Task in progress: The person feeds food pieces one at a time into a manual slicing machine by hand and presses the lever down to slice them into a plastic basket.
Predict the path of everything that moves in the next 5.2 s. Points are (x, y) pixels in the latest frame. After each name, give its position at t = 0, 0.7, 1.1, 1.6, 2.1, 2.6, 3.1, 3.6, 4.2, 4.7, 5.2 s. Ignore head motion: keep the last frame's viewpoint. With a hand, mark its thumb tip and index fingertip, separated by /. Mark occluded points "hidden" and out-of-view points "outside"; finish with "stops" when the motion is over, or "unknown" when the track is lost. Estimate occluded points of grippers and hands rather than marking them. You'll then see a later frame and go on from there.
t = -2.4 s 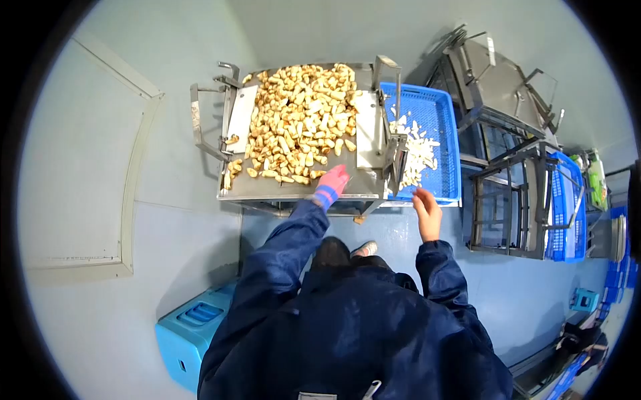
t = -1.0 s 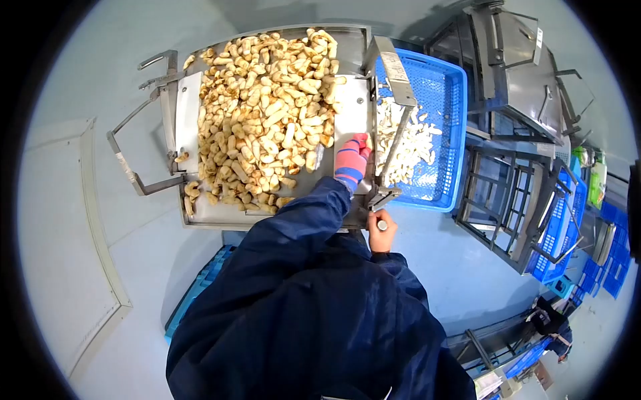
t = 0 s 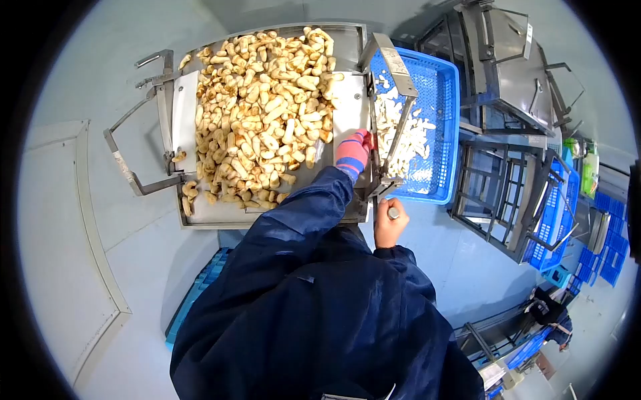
pale yellow root piece: hidden (331, 93) (355, 124) (364, 135) (368, 140) (371, 139) (371, 140) (378, 136) hidden hidden hidden
pale yellow root piece: hidden hidden hidden hidden hidden hidden hidden hidden (358, 129) (368, 139) (370, 139)
left hand: (364, 144)/(365, 133) (340, 106)/(340, 97) (354, 140)/(357, 129) (363, 150)/(364, 142) (364, 152)/(364, 134) (365, 145)/(367, 129) (365, 147)/(368, 131) (379, 140)/(378, 133) (358, 131)/(352, 128) (363, 144)/(362, 133) (364, 142)/(364, 133)

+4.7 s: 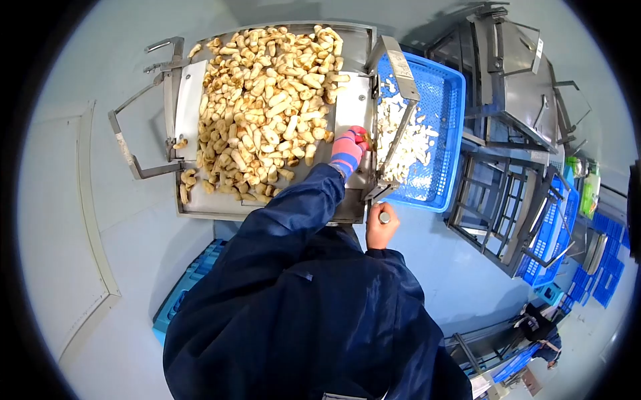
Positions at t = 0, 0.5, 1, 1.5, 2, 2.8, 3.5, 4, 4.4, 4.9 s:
left hand: (364, 145)/(364, 134) (365, 143)/(365, 135) (367, 144)/(367, 135) (376, 135)/(377, 132) (370, 118)/(374, 107) (365, 117)/(370, 105) (369, 116)/(368, 113) (322, 139)/(323, 127) (338, 133)/(343, 120) (347, 139)/(353, 129)
right hand: (372, 204)/(374, 213) (375, 204)/(377, 213) (373, 204)/(373, 213) (373, 205)/(374, 213) (413, 187)/(406, 179) (391, 155)/(395, 140) (374, 200)/(371, 193) (414, 206)/(409, 202) (387, 217)/(381, 206) (379, 215)/(376, 211)

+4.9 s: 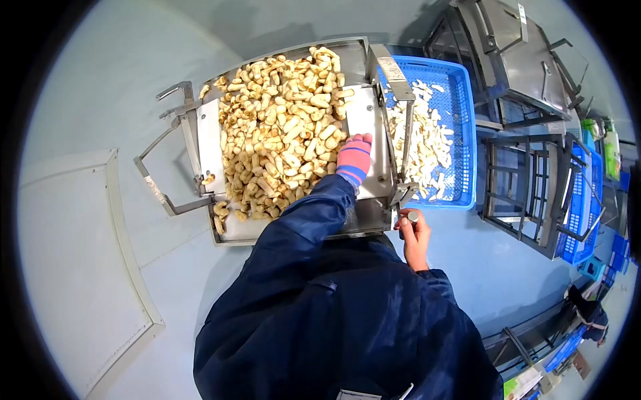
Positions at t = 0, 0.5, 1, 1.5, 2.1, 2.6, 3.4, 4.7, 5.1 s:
pale yellow root piece: hidden (333, 129) (385, 149) (384, 149) (387, 149) (389, 149) hidden hidden hidden
pale yellow root piece: hidden hidden hidden hidden hidden hidden (341, 135) (383, 145) (386, 147)
left hand: (363, 150)/(367, 139) (342, 144)/(334, 132) (384, 146)/(379, 136) (382, 155)/(379, 142) (385, 156)/(383, 144) (386, 155)/(385, 143) (345, 149)/(347, 140) (383, 152)/(380, 148) (383, 155)/(381, 150)

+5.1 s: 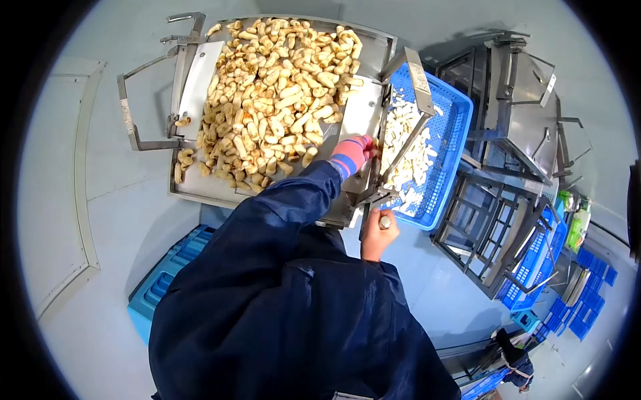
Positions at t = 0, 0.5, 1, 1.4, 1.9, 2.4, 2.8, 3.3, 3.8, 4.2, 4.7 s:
metal slicer lever handle: (385, 222) (380, 224) stops
pale yellow root piece: hidden hidden hidden (329, 101) (371, 151) (374, 152) (372, 149) (375, 149) (376, 151) (392, 143) hidden
left hand: (369, 154)/(369, 148) (368, 151)/(371, 145) (372, 148)/(372, 145) (334, 118)/(331, 106) (370, 152)/(372, 146) (372, 153)/(369, 148) (369, 155)/(371, 142) (371, 155)/(372, 142) (371, 154)/(374, 144) (387, 147)/(391, 140) (365, 133)/(369, 126)

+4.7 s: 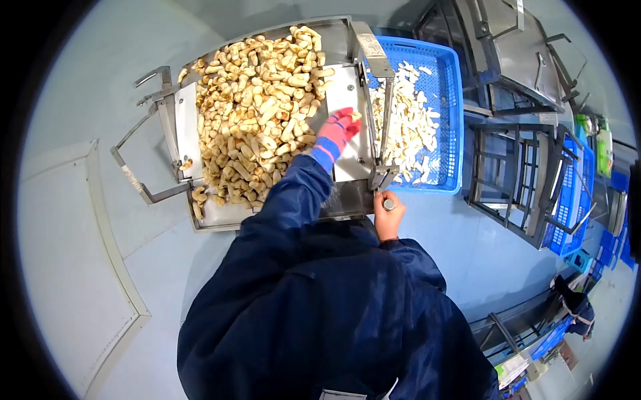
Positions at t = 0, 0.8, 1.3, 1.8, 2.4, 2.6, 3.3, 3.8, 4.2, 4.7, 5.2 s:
pale yellow root piece: (356, 117) (367, 133) (371, 134) (370, 134) hidden hidden hidden hidden hidden hidden hidden
pale yellow root piece: hidden hidden hidden hidden (334, 87) (364, 129) (359, 114) (366, 131) stops
left hand: (350, 118)/(352, 110) (367, 141)/(363, 132) (367, 141)/(366, 132) (367, 136)/(366, 133) (332, 94)/(331, 86) (359, 133)/(361, 124) (363, 126)/(359, 116) (363, 142)/(361, 125) stops

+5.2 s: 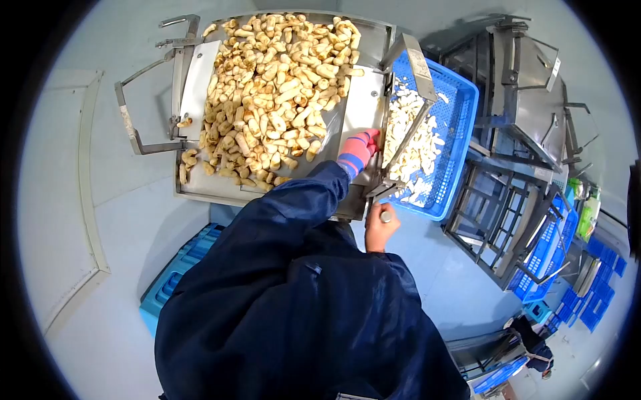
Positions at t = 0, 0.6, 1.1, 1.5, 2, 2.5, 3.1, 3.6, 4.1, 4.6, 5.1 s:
pale yellow root piece: hidden hidden (330, 70) (371, 137) (378, 142) (379, 143) (380, 145) hidden hidden hidden hidden
pale yellow root piece: hidden hidden hidden hidden hidden hidden hidden (316, 136) (377, 139) stops
left hand: (371, 146)/(376, 132) (374, 141)/(375, 135) (336, 86)/(328, 78) (371, 138)/(374, 132) (374, 147)/(373, 143) (372, 144)/(375, 142) (376, 144)/(377, 144) (322, 156)/(318, 141) (373, 143)/(374, 134) (372, 147)/(373, 132) (374, 149)/(375, 134)

